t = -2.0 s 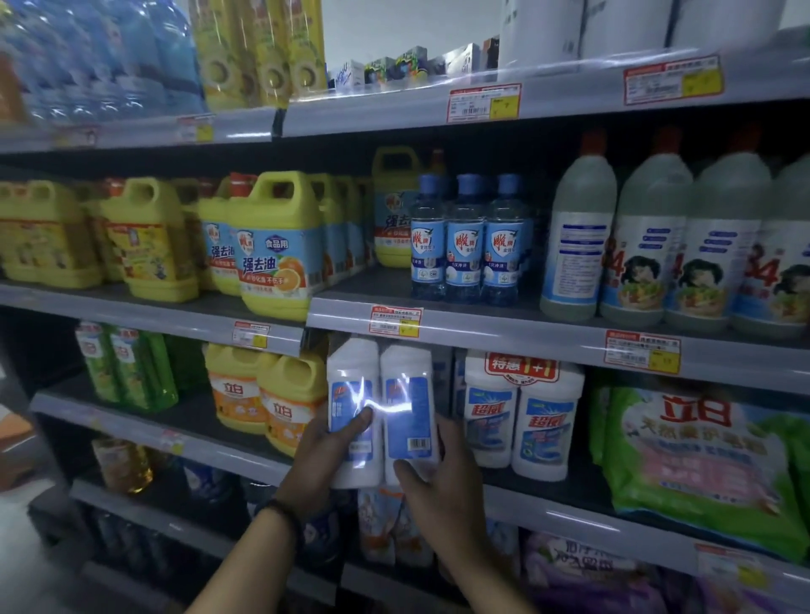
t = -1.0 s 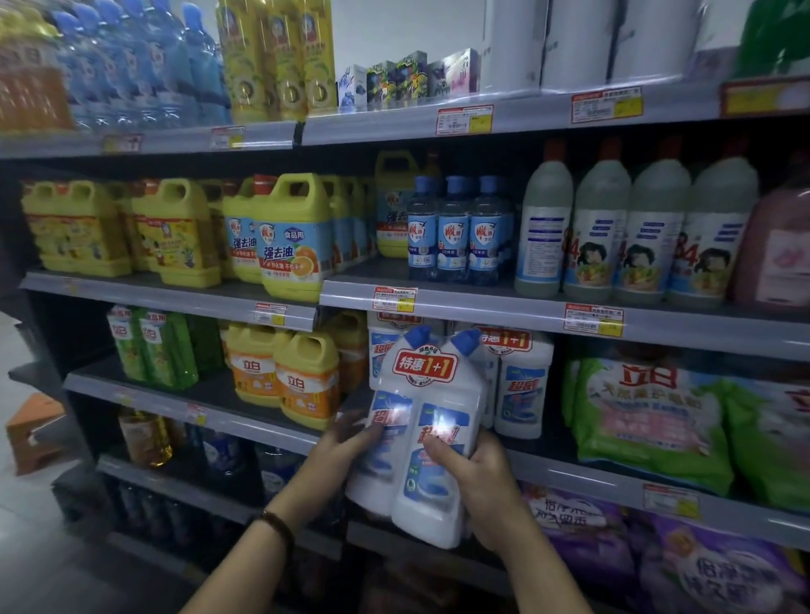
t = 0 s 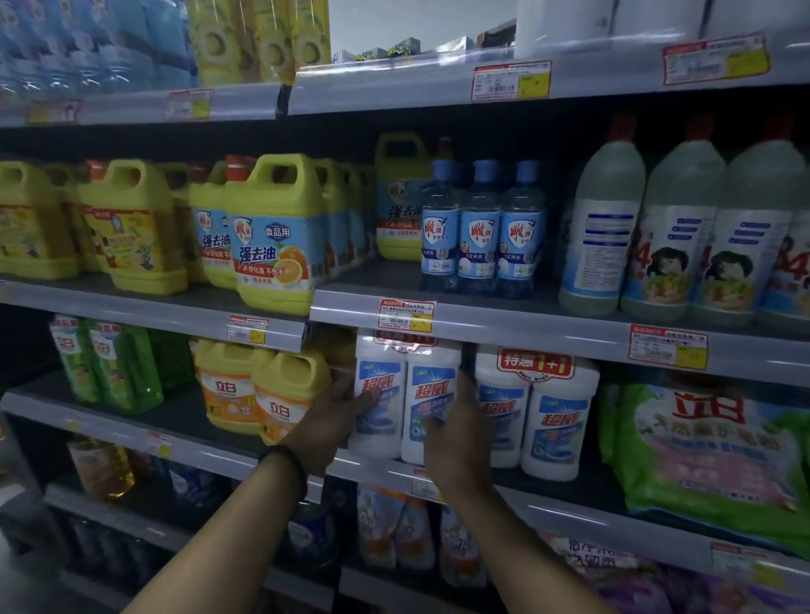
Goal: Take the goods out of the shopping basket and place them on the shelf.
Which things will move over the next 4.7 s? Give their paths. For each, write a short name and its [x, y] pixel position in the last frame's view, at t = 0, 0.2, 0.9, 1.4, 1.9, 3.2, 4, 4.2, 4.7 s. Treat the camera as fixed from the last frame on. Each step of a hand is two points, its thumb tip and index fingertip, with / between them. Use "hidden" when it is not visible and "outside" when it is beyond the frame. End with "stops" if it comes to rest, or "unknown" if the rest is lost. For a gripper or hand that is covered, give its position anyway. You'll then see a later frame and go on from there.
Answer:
twin pack of white toilet cleaner bottles: [404, 395] [406, 389] [412, 391] [443, 395] stops
left hand: [377, 386]/[382, 380] [381, 389]/[384, 377] [394, 424]/[377, 403] [552, 370]/[552, 347] [642, 260]/[580, 234] [624, 281]/[578, 245] [612, 283]/[582, 249] [605, 281]/[594, 240] [693, 317]/[643, 260]
right hand: [426, 416]/[448, 373] [430, 411]/[452, 375] [444, 443]/[449, 410] [591, 381]/[593, 349] [624, 332]/[636, 281] [612, 336]/[633, 322] [653, 294]/[681, 283] [683, 261]/[726, 242] [664, 175]/[727, 150]

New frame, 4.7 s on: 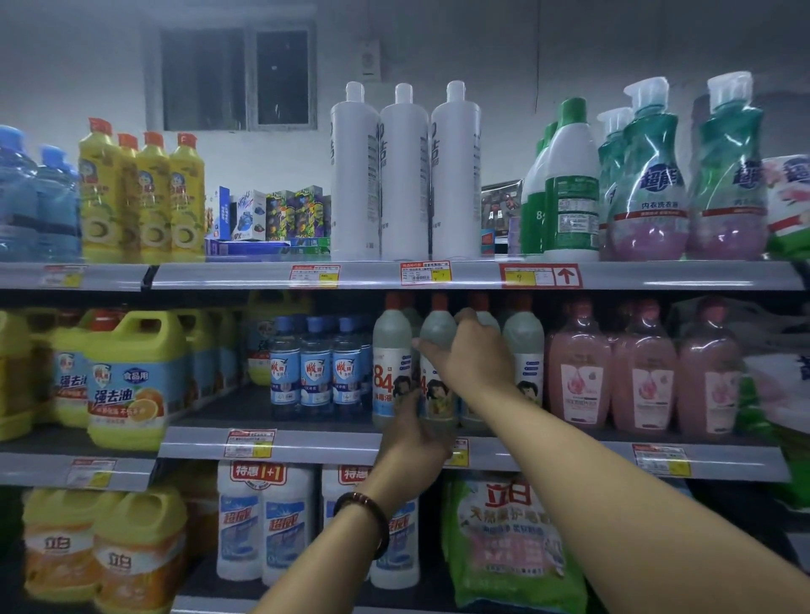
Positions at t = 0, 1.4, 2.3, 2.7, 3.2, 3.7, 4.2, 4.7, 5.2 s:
left hand: [450, 428]/[424, 387] [446, 440]/[421, 390] [502, 445]/[463, 395] [495, 447]/[456, 394] [501, 454]/[462, 399] [496, 450]/[458, 400] [497, 449]/[462, 397] [504, 450]/[470, 394] [520, 455]/[494, 403]
right hand: [415, 335]/[457, 316] [416, 348]/[443, 318] [459, 340]/[487, 333] [464, 341]/[481, 324] [460, 354]/[482, 339] [457, 349]/[479, 333] [466, 337]/[484, 346] [518, 339]/[539, 321] [500, 394]/[539, 379]

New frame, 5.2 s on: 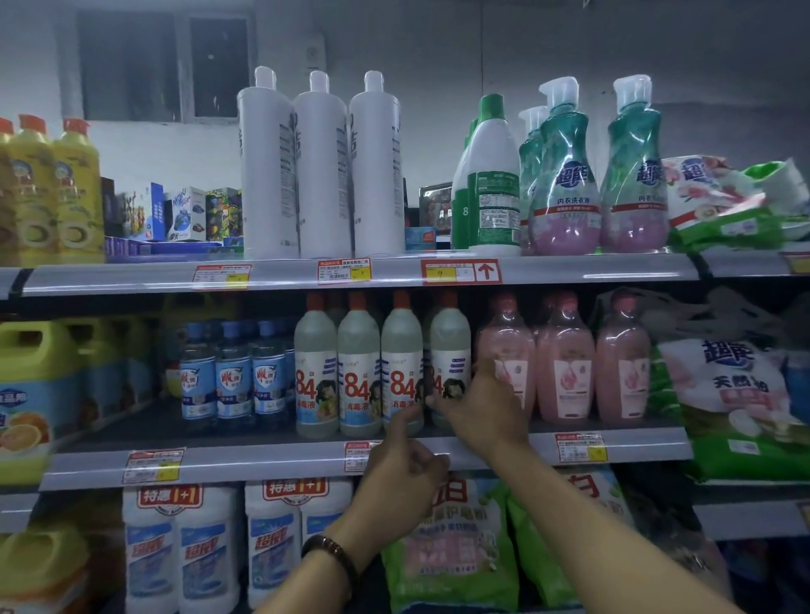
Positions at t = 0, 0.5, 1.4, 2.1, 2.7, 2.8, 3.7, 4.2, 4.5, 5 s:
white disinfectant bottle with green cap and label: [494, 178] [494, 178] [494, 178] [494, 178] [492, 173] [493, 176] [489, 184] [492, 180] [494, 177] [484, 139]
left hand: [445, 455]/[421, 403] [432, 453]/[412, 409] [418, 442]/[413, 421] [449, 178]/[452, 170] [472, 176]/[470, 163] [477, 174]/[474, 168] [472, 210]/[470, 191] [505, 204]/[480, 202] [506, 207]/[484, 199] [455, 186]/[460, 173]
right hand: [428, 393]/[467, 375] [438, 400]/[449, 371] [441, 419]/[456, 396] [458, 189]/[468, 183] [495, 190]/[516, 175] [492, 201]/[515, 182] [481, 214]/[499, 192] [513, 209]/[518, 187] [514, 207]/[520, 190] [472, 159]/[477, 146]

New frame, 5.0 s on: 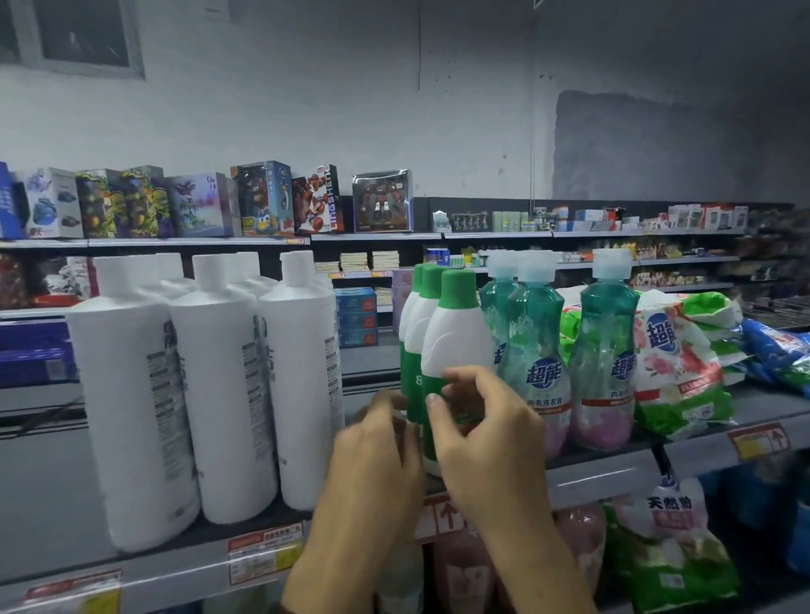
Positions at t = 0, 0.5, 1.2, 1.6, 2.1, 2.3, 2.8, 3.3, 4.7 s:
left hand: [411, 416]/[418, 402] [295, 388]/[285, 353] [289, 387]/[255, 329] [308, 404]/[269, 351] [307, 406]/[276, 347] [298, 407]/[269, 360] [206, 368]/[179, 303] [194, 372]/[166, 283] [104, 374]/[38, 356]
right hand: [434, 397]/[440, 382] [283, 281]/[324, 270] [286, 263]/[291, 282] [255, 299]/[298, 283] [279, 290]/[300, 271] [286, 256]/[319, 246] [163, 251]/[220, 249] [188, 265]/[214, 268] [106, 244]/[145, 248]

